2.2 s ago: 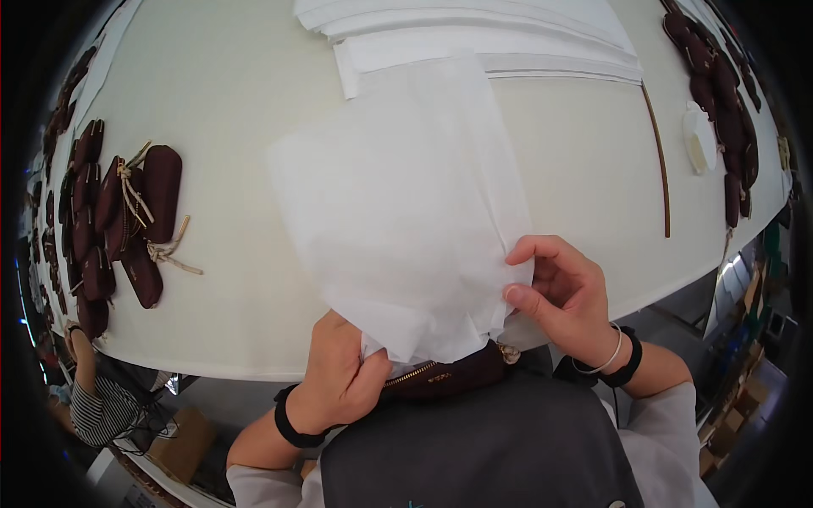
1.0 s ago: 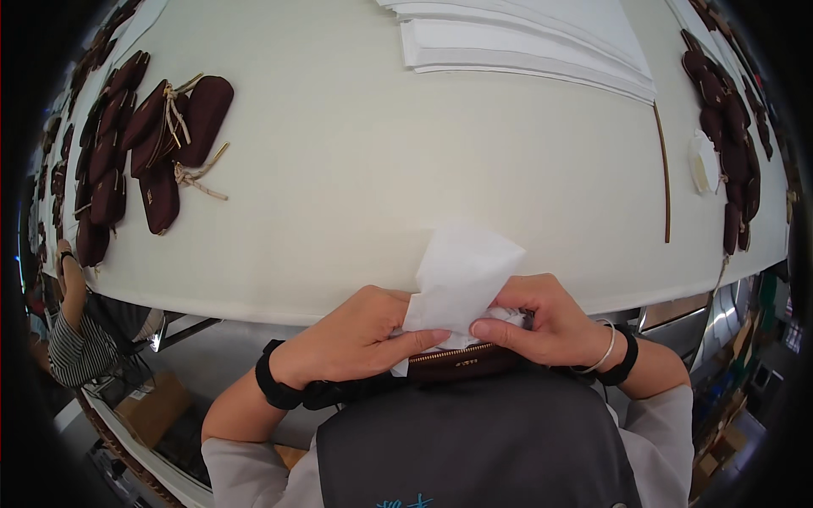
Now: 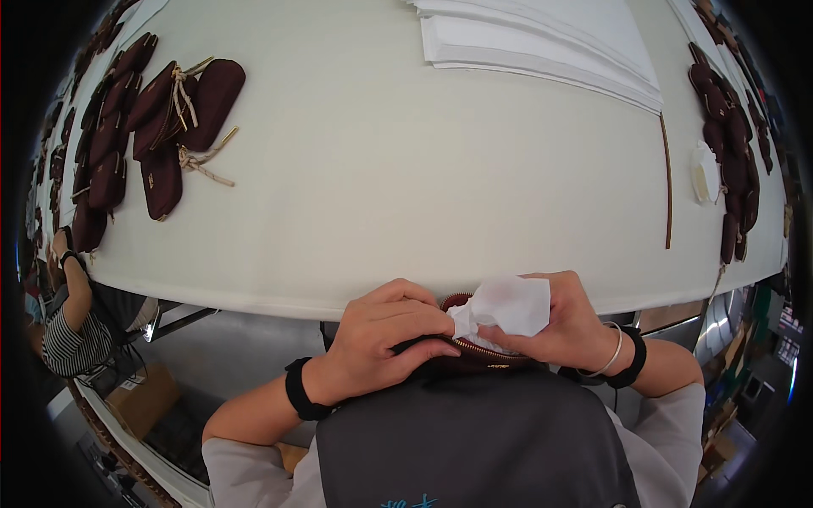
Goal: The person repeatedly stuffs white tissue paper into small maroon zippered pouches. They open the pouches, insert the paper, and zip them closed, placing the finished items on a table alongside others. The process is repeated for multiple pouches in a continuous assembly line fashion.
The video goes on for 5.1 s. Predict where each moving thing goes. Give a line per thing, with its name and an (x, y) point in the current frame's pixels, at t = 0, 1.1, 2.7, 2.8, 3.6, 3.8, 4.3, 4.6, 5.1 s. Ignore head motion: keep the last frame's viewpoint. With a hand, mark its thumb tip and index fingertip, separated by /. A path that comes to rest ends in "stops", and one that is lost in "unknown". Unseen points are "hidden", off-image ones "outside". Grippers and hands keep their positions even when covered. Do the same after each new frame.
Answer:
maroon zippered pouch: (470, 354) (459, 312) (489, 264) (477, 260) (479, 317) (464, 301) (443, 245) (444, 244) (461, 230)
white tissue paper sheet: (504, 311) (522, 280) hidden (568, 227) (520, 368) (517, 355) (495, 304) hidden hidden
left hand: (454, 350)/(448, 331) (478, 343)/(476, 246) (498, 273)/(489, 171) (482, 260)/(473, 166) (492, 335)/(473, 199) (491, 322)/(455, 168) (472, 257)/(417, 129) (480, 263)/(423, 134) (495, 270)/(438, 123)
right hand: (484, 334)/(481, 307) (521, 292)/(509, 237) (497, 216)/(539, 201) (505, 240)/(533, 193) (489, 280)/(506, 234) (461, 258)/(501, 230) (497, 297)/(479, 213) (483, 310)/(474, 279) (459, 282)/(453, 259)

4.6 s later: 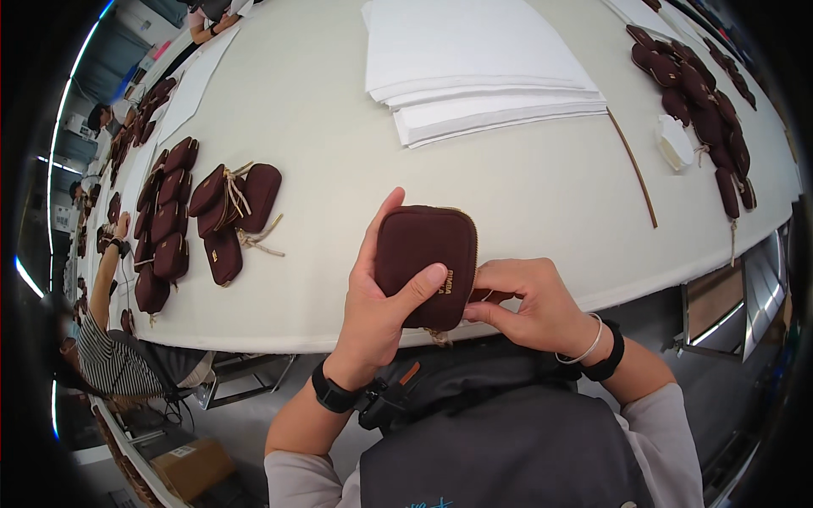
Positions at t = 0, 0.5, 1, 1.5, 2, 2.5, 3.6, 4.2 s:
maroon zippered pouch: (426, 264) (436, 251) (463, 217) (457, 205) (444, 224) (459, 221) (475, 273) (482, 253)
left hand: (444, 267)/(400, 196) (447, 264)/(404, 186) (478, 251)/(438, 183) (479, 252)/(383, 162) (488, 284)/(430, 194) (501, 262)/(417, 185) (477, 292)/(457, 223) (507, 289)/(490, 230)
right hand: (470, 312)/(456, 287) (448, 294)/(440, 279) (499, 352)/(442, 278) (481, 221)/(474, 269) (510, 219)/(464, 245) (513, 248)/(456, 268) (532, 259)/(496, 223) (509, 238)/(490, 223)

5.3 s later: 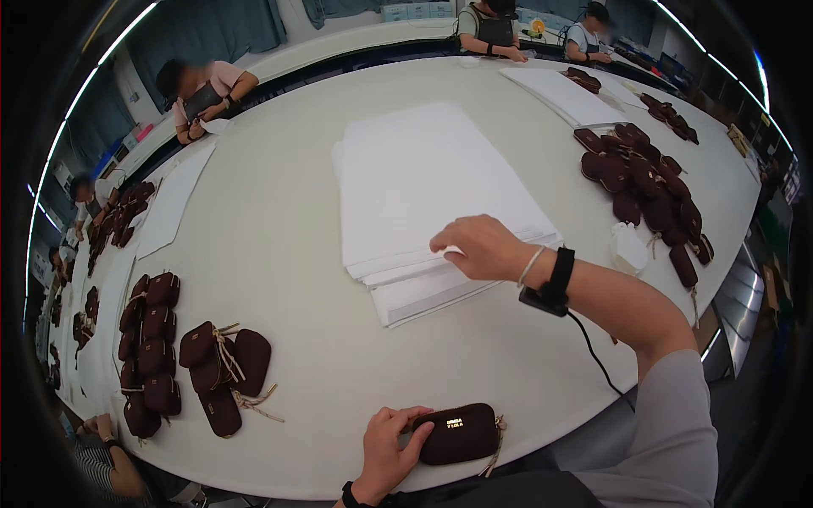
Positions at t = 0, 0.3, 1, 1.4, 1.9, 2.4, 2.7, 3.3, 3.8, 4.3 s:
maroon zippered pouch: (456, 434) (455, 436) (457, 437) (455, 437) (455, 437) (451, 430) (451, 430) (451, 430) (459, 434) (469, 462)
white tissue paper sheet: (429, 188) (429, 188) (429, 188) (429, 188) (429, 185) (445, 180) (448, 178) (453, 187) (449, 301) (435, 368)
left hand: (433, 426)/(429, 411) (434, 429)/(430, 413) (435, 427)/(431, 413) (433, 429)/(428, 413) (430, 436)/(427, 410) (410, 254)/(408, 233) (404, 241)/(404, 235) (413, 256)/(406, 252) (443, 441)/(427, 425) (440, 472)/(439, 466)
right hand: (454, 261)/(444, 259) (453, 226)/(442, 228) (454, 247)/(435, 227) (456, 241)/(435, 228) (452, 224)/(441, 225) (434, 220)/(434, 222) (431, 219)/(435, 224) (482, 255)/(478, 256) (467, 387)/(457, 377) (498, 437)/(475, 434)

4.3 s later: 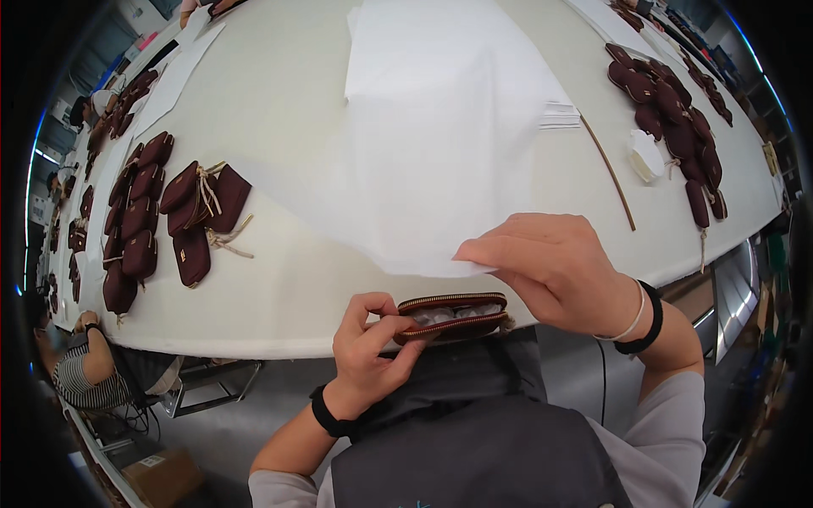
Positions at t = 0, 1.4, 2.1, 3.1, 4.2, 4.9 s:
maroon zippered pouch: (450, 324) (436, 363) (423, 359) (459, 375) (446, 372) (454, 374)
white tissue paper sheet: (426, 159) (420, 196) (438, 210) (483, 220) (435, 177) (500, 226)
left hand: (415, 333)/(414, 321) (417, 341)/(419, 342) (439, 378)/(418, 330) (452, 360)/(450, 348) (423, 370)/(410, 345) (446, 378)/(435, 321)
right hand: (491, 273)/(464, 257) (465, 362)/(449, 361) (456, 369)/(426, 350) (500, 372)/(487, 377) (486, 359)/(484, 339) (475, 376)/(470, 352)

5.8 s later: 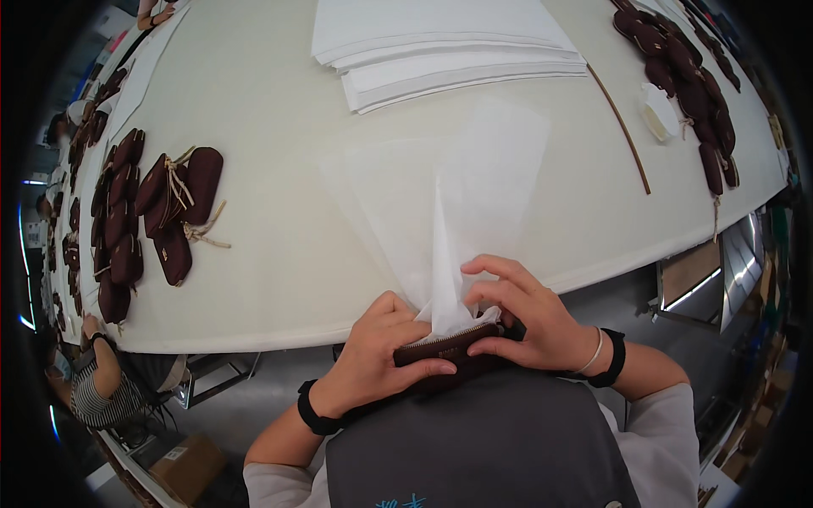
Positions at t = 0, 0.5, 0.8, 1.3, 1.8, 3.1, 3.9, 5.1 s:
maroon zippered pouch: (450, 356) (454, 361) (451, 358) (448, 360) (453, 363) (449, 367) (454, 374) (467, 353)
white tissue paper sheet: (451, 222) (465, 249) (441, 251) (434, 256) (446, 268) (441, 304) (445, 350) (479, 332)
left hand: (448, 379)/(434, 333) (447, 377)/(425, 318) (447, 364)/(436, 291) (438, 372)/(415, 321) (437, 364)/(424, 334) (448, 384)/(410, 352) (448, 395)/(436, 347) (480, 367)/(491, 314)
right hand: (473, 350)/(467, 313) (479, 358)/(468, 338) (478, 348)/(473, 314) (481, 344)/(483, 321) (490, 355)/(488, 344) (485, 348)/(481, 330) (480, 376)/(459, 340) (479, 324)/(462, 325)

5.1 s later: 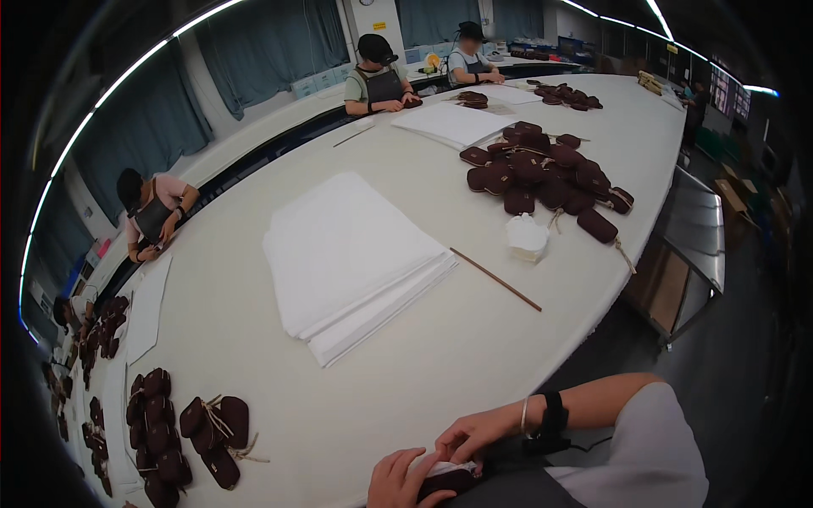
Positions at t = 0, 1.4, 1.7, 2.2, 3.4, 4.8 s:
maroon zippered pouch: (447, 483) (420, 463) (410, 470) (410, 464) (411, 467) (405, 485)
white tissue paper sheet: (450, 467) (417, 441) (403, 449) (415, 441) (411, 452) (395, 467)
left hand: (457, 486)/(439, 452) (423, 454)/(416, 439) (422, 464)/(412, 448) (396, 445)/(392, 440) (404, 450)/(404, 449) (412, 484)/(400, 465)
right hand: (452, 464)/(444, 470) (423, 443)/(407, 436) (409, 450)/(388, 437) (412, 432)/(403, 433) (428, 452)/(422, 450) (439, 470)/(434, 464)

